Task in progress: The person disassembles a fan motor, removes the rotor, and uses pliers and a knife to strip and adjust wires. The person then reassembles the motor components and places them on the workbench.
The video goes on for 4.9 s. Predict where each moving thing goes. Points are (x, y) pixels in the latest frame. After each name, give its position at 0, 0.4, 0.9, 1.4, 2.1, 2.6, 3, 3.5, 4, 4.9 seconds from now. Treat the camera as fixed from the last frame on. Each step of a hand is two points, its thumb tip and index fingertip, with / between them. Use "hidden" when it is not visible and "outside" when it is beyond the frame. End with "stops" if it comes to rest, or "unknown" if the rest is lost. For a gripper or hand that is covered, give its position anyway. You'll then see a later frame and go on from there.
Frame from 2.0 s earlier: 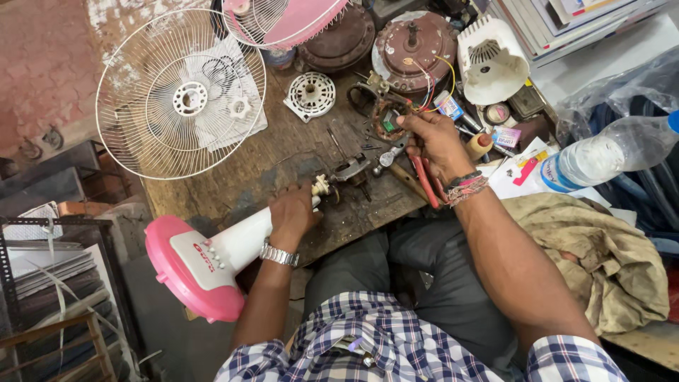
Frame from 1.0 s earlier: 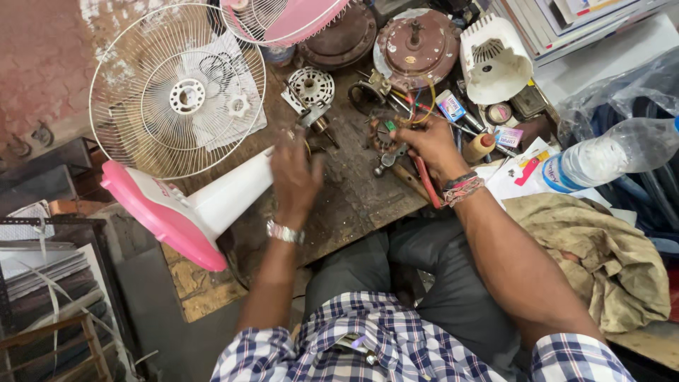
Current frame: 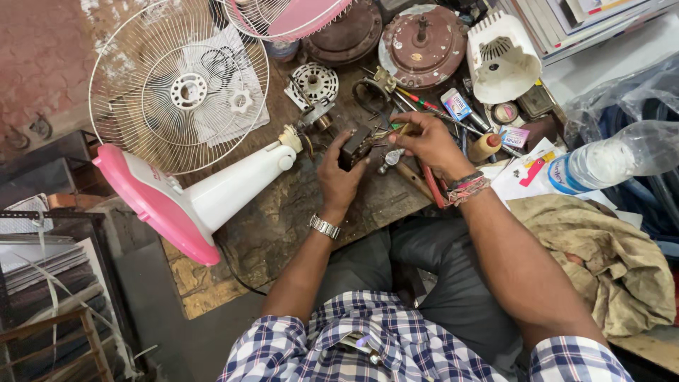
motor stator with coloured wires: (355, 152) (359, 157) (361, 176) (361, 176) (361, 176) (361, 176) (361, 176) (361, 176) (361, 176) (363, 166)
red-handled pliers: (430, 178) (430, 178) (430, 178) (430, 178) (430, 178) (430, 178) (430, 178) (430, 178) (430, 178) (440, 169)
left hand: (368, 159)/(348, 133) (370, 170)/(339, 141) (377, 179)/(342, 152) (377, 176)/(342, 151) (383, 180)/(343, 154) (384, 184)/(343, 154) (379, 187)/(342, 156) (384, 195)/(344, 166) (387, 208)/(349, 185) (371, 174)/(349, 146)
right hand: (391, 140)/(391, 122) (394, 141)/(393, 132) (426, 135)/(432, 119) (570, 222)/(575, 221) (542, 272)/(548, 255) (542, 276)/(547, 261) (538, 278)/(544, 265) (548, 280)/(561, 267) (627, 253)/(649, 241) (418, 183)/(427, 164)

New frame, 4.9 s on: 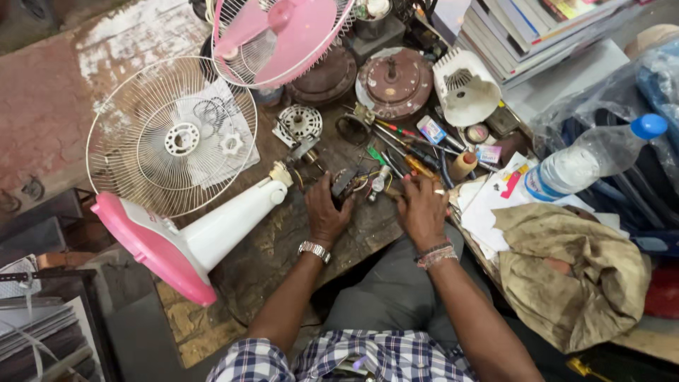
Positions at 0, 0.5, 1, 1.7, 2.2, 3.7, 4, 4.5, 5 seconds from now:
red-handled pliers: (416, 183) (411, 186) (421, 177) (378, 231) (372, 226) (394, 205) (391, 203) (387, 197) (375, 219)
right hand: (399, 202)/(404, 182) (411, 193)/(425, 187) (429, 187)/(443, 185) (377, 254)/(372, 238) (368, 248)/(363, 234) (415, 234)/(402, 206) (413, 223)/(399, 202) (404, 215)/(398, 201) (385, 217)/(375, 221)

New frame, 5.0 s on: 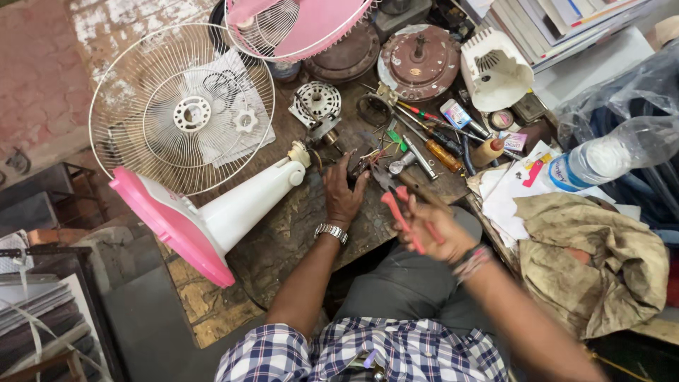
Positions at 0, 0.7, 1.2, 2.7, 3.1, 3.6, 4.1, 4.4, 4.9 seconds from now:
red-handled pliers: (396, 203) (395, 203) (411, 201) (501, 197) stops
small pink knife: (533, 173) (533, 173) (533, 173) (533, 173) (533, 173) (532, 175) (450, 183) (392, 176) (393, 189)
right hand: (404, 201)/(392, 204) (404, 215)/(395, 221) (411, 227)/(415, 207) (465, 177)/(465, 168) (532, 187)/(534, 183) (527, 184)/(534, 182) (453, 195)/(457, 189) (395, 183)/(395, 176) (396, 192)/(403, 187)

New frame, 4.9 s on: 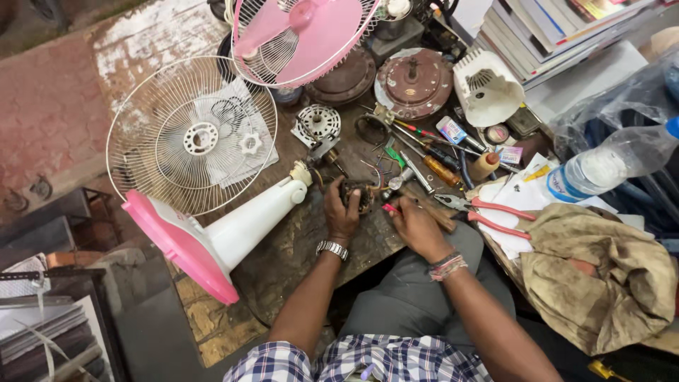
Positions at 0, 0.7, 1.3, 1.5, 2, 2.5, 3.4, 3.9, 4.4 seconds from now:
small pink knife: (389, 209) (397, 201) (377, 186) (374, 186) (373, 189) (373, 190) (372, 190) (367, 179) (364, 179)
left hand: (357, 191)/(341, 178) (372, 199)/(341, 177) (372, 204)/(351, 174) stops
right hand: (393, 211)/(400, 206) (398, 207)/(399, 196) (381, 192)/(379, 180) (378, 192)/(375, 180) (376, 196)/(372, 181) (378, 195)/(375, 180) (378, 197)/(374, 182) (375, 184)/(369, 171) (372, 185)/(366, 174)

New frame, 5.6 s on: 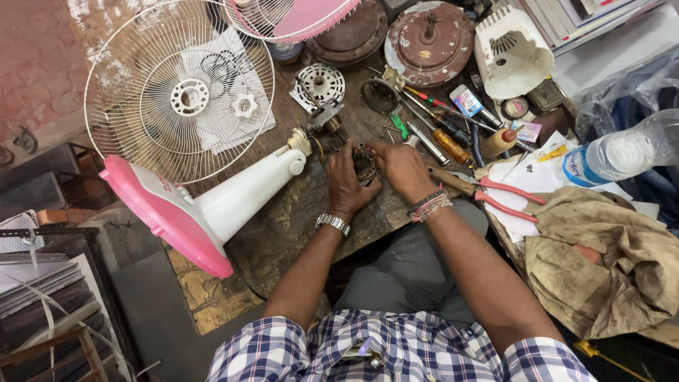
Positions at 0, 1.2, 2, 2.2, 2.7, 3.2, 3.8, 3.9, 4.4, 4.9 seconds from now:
small pink knife: (367, 150) hidden (404, 175) (399, 183) hidden hidden hidden hidden hidden (406, 184)
left hand: (377, 177)/(350, 139) (377, 178)/(349, 140) (378, 179)/(365, 142) (377, 178)/(364, 143) (377, 177)/(369, 146) (377, 175)/(374, 153) (369, 157)/(366, 151) (369, 156)/(365, 152) (368, 155)/(362, 154) (380, 172)/(374, 153)
right hand: (378, 156)/(370, 142) (379, 157)/(369, 144) (406, 178)/(406, 163) (403, 188)/(405, 181) (384, 174)/(383, 156) (386, 168)/(386, 161) (380, 170)/(383, 163) (380, 169)/(383, 162) (381, 171)/(383, 164) (442, 164)/(452, 149)

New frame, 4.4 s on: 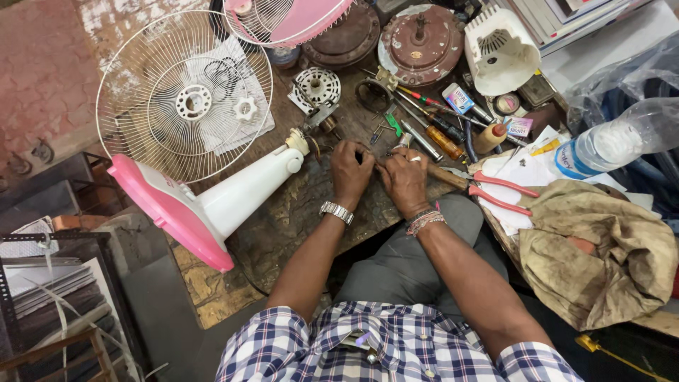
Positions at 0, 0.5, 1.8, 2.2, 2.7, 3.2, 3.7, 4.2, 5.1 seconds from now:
red-handled pliers: (483, 186) (483, 186) (418, 156) (413, 153) (414, 151) (411, 178) (417, 151) (405, 152) (399, 151)
left hand: (367, 154)/(360, 153) (379, 170)/(372, 151) (378, 171)/(354, 139) (379, 172)/(356, 140) (380, 172)/(357, 140) (380, 173)/(360, 141) (380, 177)/(363, 146) stops
right hand: (379, 169)/(381, 162) (438, 161)/(448, 146) (440, 170)/(429, 156) (433, 161)/(425, 147) (435, 162)/(434, 151) (417, 191)/(412, 186) (434, 161)/(438, 142) (425, 158)/(431, 132) (415, 160)/(422, 154)

